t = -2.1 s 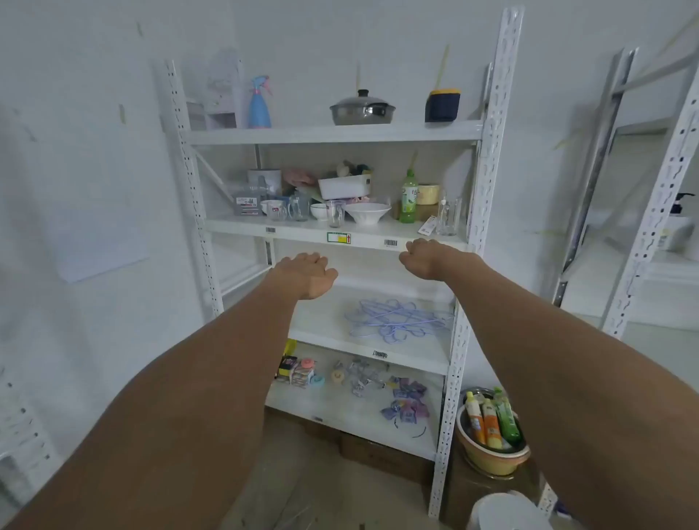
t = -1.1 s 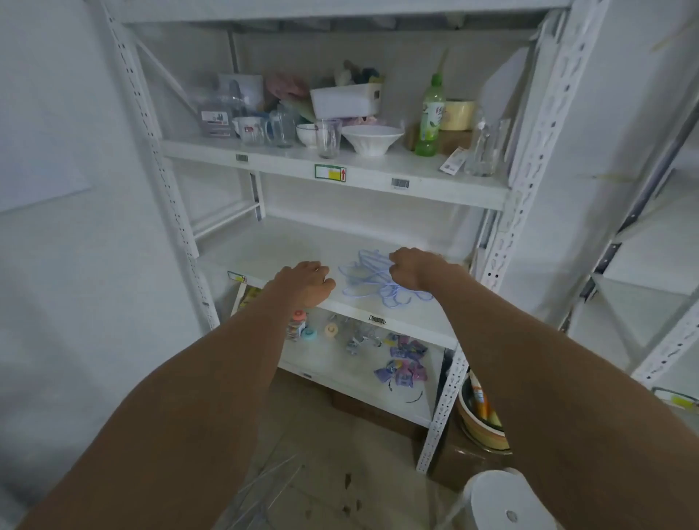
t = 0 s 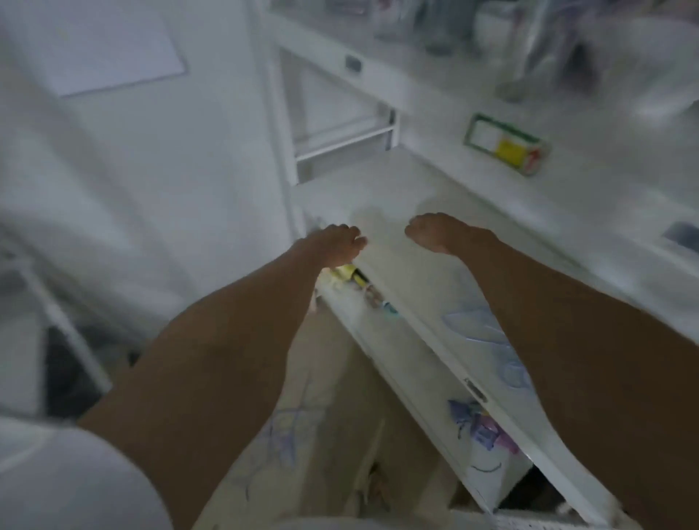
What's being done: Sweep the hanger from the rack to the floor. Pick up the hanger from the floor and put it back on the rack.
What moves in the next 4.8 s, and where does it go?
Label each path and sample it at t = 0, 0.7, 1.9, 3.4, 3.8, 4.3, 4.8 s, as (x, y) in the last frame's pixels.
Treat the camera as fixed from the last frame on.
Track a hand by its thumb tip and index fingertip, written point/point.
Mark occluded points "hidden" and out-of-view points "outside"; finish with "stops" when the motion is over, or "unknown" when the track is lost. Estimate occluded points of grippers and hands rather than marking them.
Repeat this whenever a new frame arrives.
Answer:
light blue wire hanger: hidden hidden (213, 456) (223, 468) (218, 478) (200, 491) (227, 486)
light blue wire hanger: hidden hidden (239, 420) (271, 418) (270, 416) (273, 420) (274, 437)
left hand: (360, 239)/(351, 240) (241, 367)/(231, 368) (242, 487)/(240, 476) (230, 479)/(237, 481) (215, 491)/(226, 488) (192, 466)/(195, 468) (224, 465)/(227, 469)
right hand: (408, 226)/(413, 224) (276, 319)/(276, 316) (254, 460)/(259, 452) (264, 422)/(277, 415) (272, 422)/(269, 426) (285, 417)/(280, 425) (288, 434)/(286, 442)

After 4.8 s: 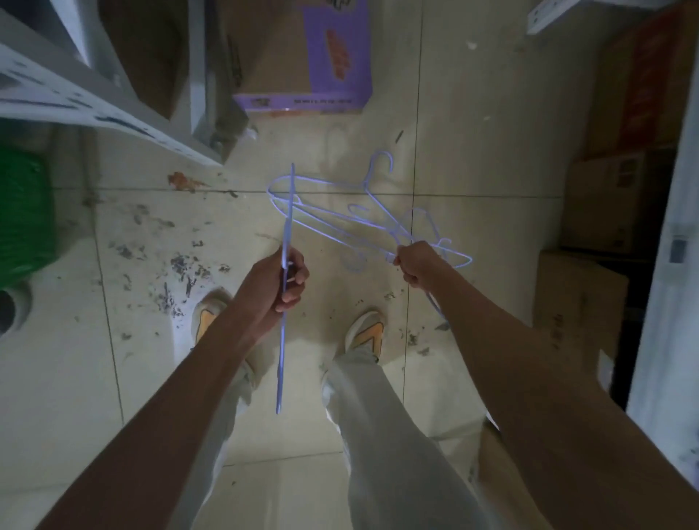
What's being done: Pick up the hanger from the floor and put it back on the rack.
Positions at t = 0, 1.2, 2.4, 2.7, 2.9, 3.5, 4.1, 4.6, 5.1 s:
light blue wire hanger: (285, 286) (300, 268) (321, 228) (276, 253) (232, 327) (262, 490) hidden hidden hidden
light blue wire hanger: (377, 235) (372, 268) (383, 263) (404, 317) (419, 377) (447, 465) hidden hidden hidden
left hand: (291, 249)/(298, 266) (301, 227)/(311, 236) (331, 201)/(346, 214) (284, 220)/(304, 244) (250, 243)/(269, 271) (286, 377)/(313, 399) unknown
right hand: (402, 248)/(397, 261) (377, 275)/(367, 291) (386, 290)/(379, 310) (398, 314)/(395, 341) (415, 330)/(410, 358) (439, 406)/(437, 457) unknown

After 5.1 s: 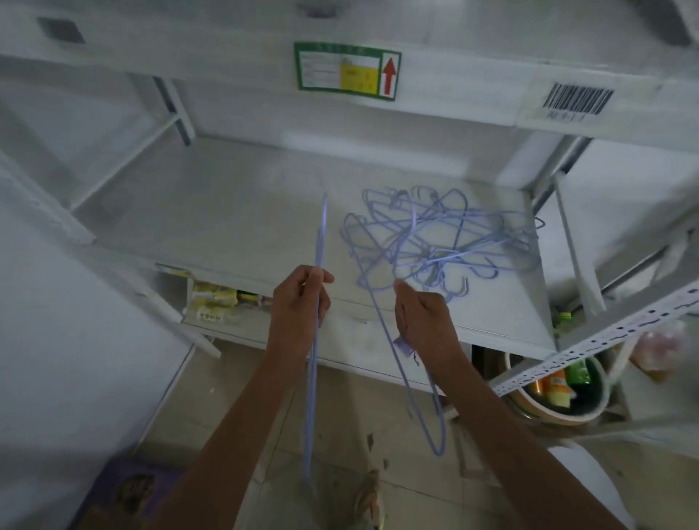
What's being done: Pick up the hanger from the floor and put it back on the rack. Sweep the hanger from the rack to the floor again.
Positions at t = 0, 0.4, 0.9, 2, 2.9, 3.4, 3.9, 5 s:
light blue wire hanger: (316, 333) (359, 260) (385, 245) (393, 248) stops
light blue wire hanger: (399, 328) (456, 277) (454, 276) hidden hidden hidden hidden hidden
left hand: (312, 271)/(327, 285) (394, 221)/(389, 238) (417, 225)/(406, 234) (250, 375)/(261, 390) outside outside (292, 519)/(303, 523) outside
right hand: (399, 281)/(414, 322) (483, 246)/(482, 281) (492, 245)/(475, 266) (298, 347)/(313, 377) outside (295, 512)/(295, 504) (273, 494)/(270, 483) (246, 516)/(247, 525)

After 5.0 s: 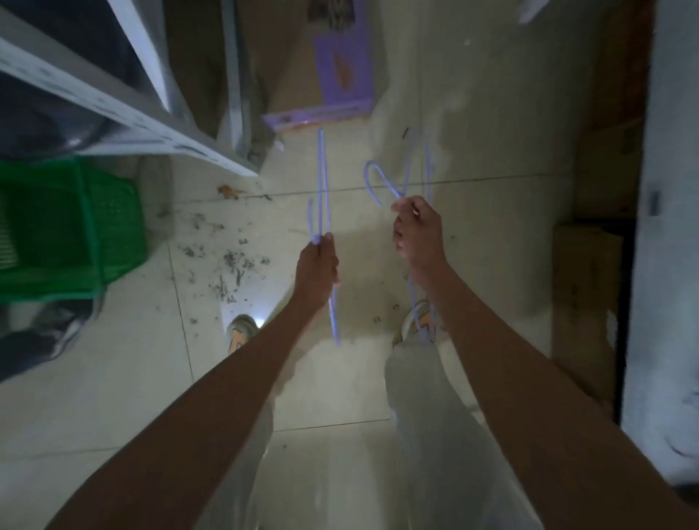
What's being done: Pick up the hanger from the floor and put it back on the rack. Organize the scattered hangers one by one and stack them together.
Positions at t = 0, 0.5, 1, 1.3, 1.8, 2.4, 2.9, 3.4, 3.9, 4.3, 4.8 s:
light blue wire hanger: (327, 240) (352, 429) hidden hidden hidden hidden outside outside stops

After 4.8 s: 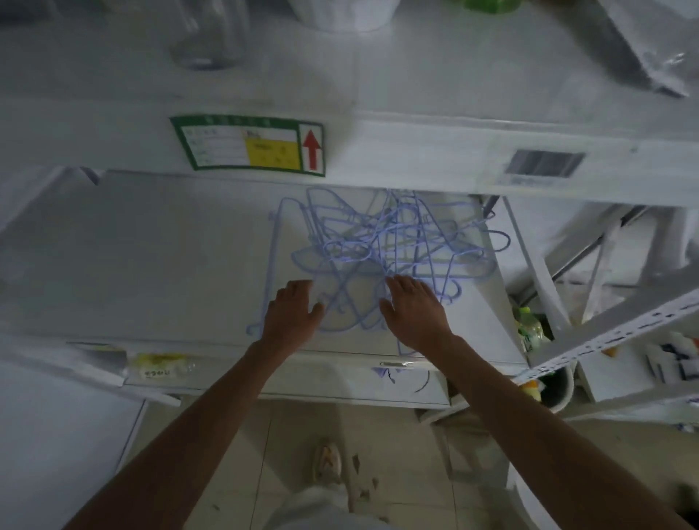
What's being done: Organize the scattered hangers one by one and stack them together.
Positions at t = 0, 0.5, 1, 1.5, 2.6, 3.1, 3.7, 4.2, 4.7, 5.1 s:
light blue wire hanger: (287, 264) (287, 264) (285, 262) (277, 283) (111, 374) (162, 327) (227, 333) (239, 353) (262, 362) (273, 375)
light blue wire hanger: (388, 243) (388, 243) (376, 249) (373, 236) (332, 262) (324, 301) (287, 326) (246, 357) (265, 363) (276, 377)
left hand: (319, 306)/(309, 285) (316, 279)/(313, 278) (312, 256)/(312, 259) (278, 257)/(288, 258) (100, 347)/(121, 342) (140, 300)/(158, 300) (244, 303)/(252, 306) (250, 330)/(261, 324) (265, 328)/(280, 349) (275, 344)/(290, 356)
right hand: (383, 297)/(391, 277) (377, 269)/(380, 256) (371, 245)/(374, 246) (369, 223)/(364, 220) (329, 254)/(334, 257) (327, 279)/(329, 296) (289, 237)/(282, 298) (323, 279)/(306, 294) (267, 327)/(245, 326) (257, 324)/(248, 333)

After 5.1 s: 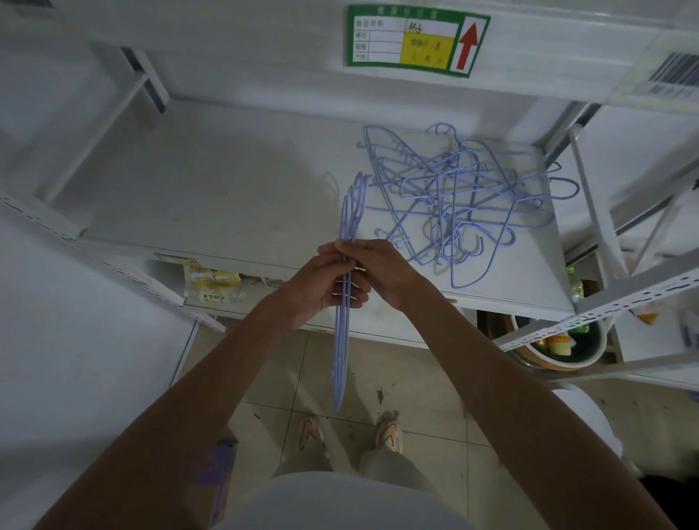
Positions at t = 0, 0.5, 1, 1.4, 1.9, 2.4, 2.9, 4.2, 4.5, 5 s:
light blue wire hanger: (481, 210) (481, 210) (481, 210) (481, 210) (511, 214) (554, 249) (574, 257) (304, 337) (316, 336) (357, 314)
light blue wire hanger: (342, 293) (364, 288) (417, 271) (436, 260) (435, 237) (445, 249) (424, 291) (290, 338) (303, 336) (347, 313)
light blue wire hanger: (347, 293) (371, 288) (421, 271) (440, 261) (441, 238) (449, 249) (433, 292) (297, 338) (309, 337) (352, 313)
left hand: (355, 260)/(368, 271) (381, 259)/(393, 260) (428, 248)/(438, 234) (443, 232)/(448, 225) (441, 210)/(454, 202) (451, 225)/(463, 215) (438, 255)/(451, 246) (301, 307)/(313, 292) (312, 300)/(326, 291) (363, 263)/(373, 272)
right hand: (339, 241)/(328, 251) (363, 239)/(351, 243) (513, 230)/(510, 235) (522, 203)/(522, 205) (548, 172)/(535, 183) (559, 186)/(547, 191) (578, 173)/(573, 182) (314, 304)/(296, 284) (334, 304)/(317, 279) (382, 276)/(369, 254)

